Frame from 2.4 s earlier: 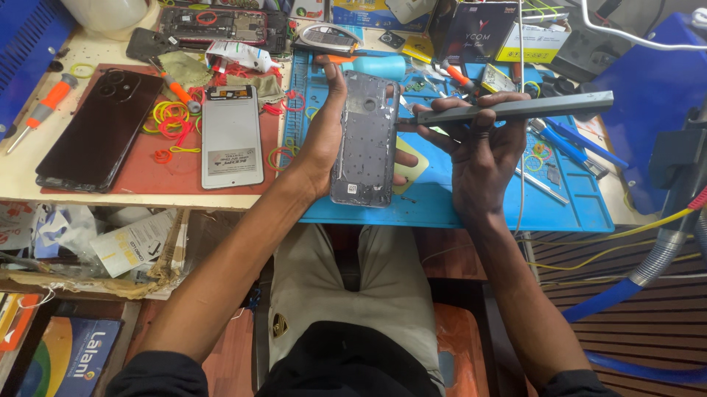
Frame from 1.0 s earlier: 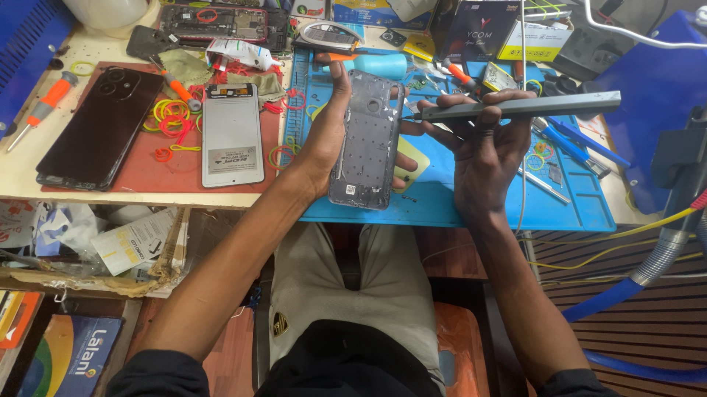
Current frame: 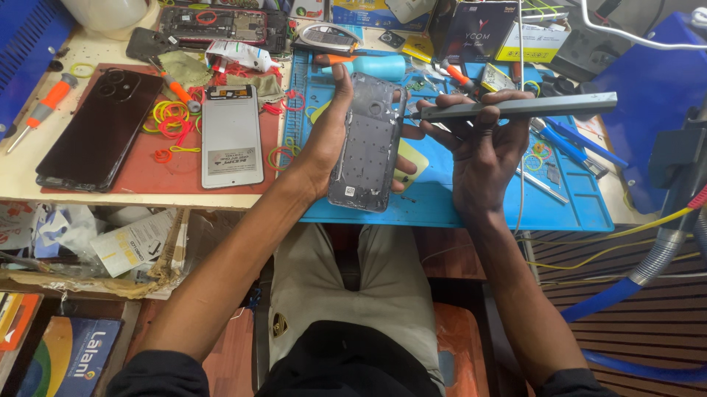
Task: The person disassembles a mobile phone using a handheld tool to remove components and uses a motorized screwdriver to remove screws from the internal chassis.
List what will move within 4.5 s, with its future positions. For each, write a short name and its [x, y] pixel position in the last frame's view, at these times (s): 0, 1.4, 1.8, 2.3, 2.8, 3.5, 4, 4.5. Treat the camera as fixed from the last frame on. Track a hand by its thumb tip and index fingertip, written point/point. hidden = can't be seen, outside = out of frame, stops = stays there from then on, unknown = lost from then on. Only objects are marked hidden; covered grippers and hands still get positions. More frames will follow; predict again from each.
dark gray phone back cover: [368, 142] [371, 104] stops
gray pen-shaped motorized screwdriver: [514, 108] [506, 109] [503, 109] [493, 108] stops
left hand: [330, 67]/[409, 96] [387, 122]/[365, 61] [388, 135]/[369, 67] stops
right hand: [492, 108]/[486, 101] [479, 106]/[484, 97] [466, 109]/[474, 100] [454, 111]/[467, 100] stops

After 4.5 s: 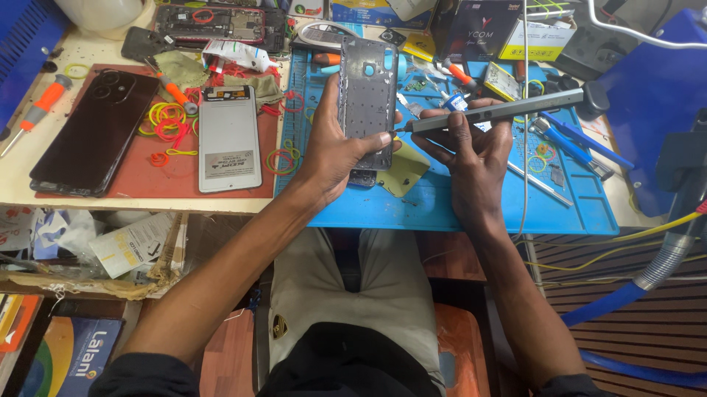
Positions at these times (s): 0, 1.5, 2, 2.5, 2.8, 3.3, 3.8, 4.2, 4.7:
left hand: [389, 136]/[369, 72] [383, 126]/[370, 73] [383, 124]/[370, 75] [380, 118]/[372, 78] [367, 96]/[372, 78] [364, 98]/[371, 79] [371, 119]/[366, 85] stops

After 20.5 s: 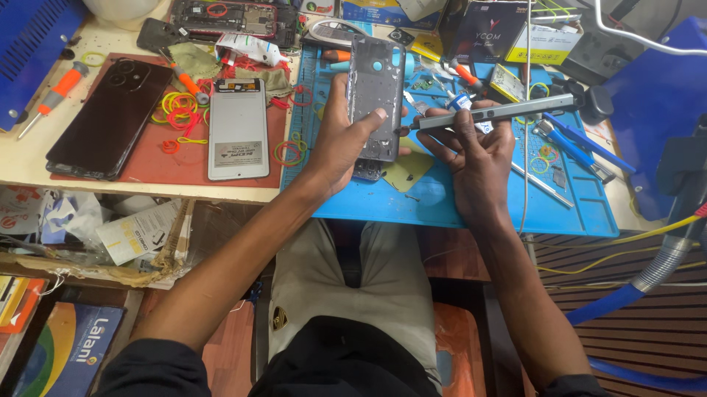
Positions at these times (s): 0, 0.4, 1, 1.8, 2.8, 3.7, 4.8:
dark gray phone back cover: [373, 99] [368, 96] [390, 134] [391, 125] stops
gray pen-shaped motorized screwdriver: [492, 112] [485, 113] [512, 113] [501, 145] [515, 155] [514, 145] [526, 157]
left hand: [383, 112]/[374, 75] [383, 107]/[371, 75] [396, 109]/[397, 75] [407, 127]/[406, 111] [411, 134]/[421, 88] [418, 143]/[425, 98] [408, 136]/[416, 112]
right hand: [463, 111]/[467, 105] [461, 113]/[464, 106] [482, 110]/[490, 101] [421, 139]/[430, 123] [426, 138]/[433, 127] [422, 144]/[429, 137] [448, 132]/[459, 132]

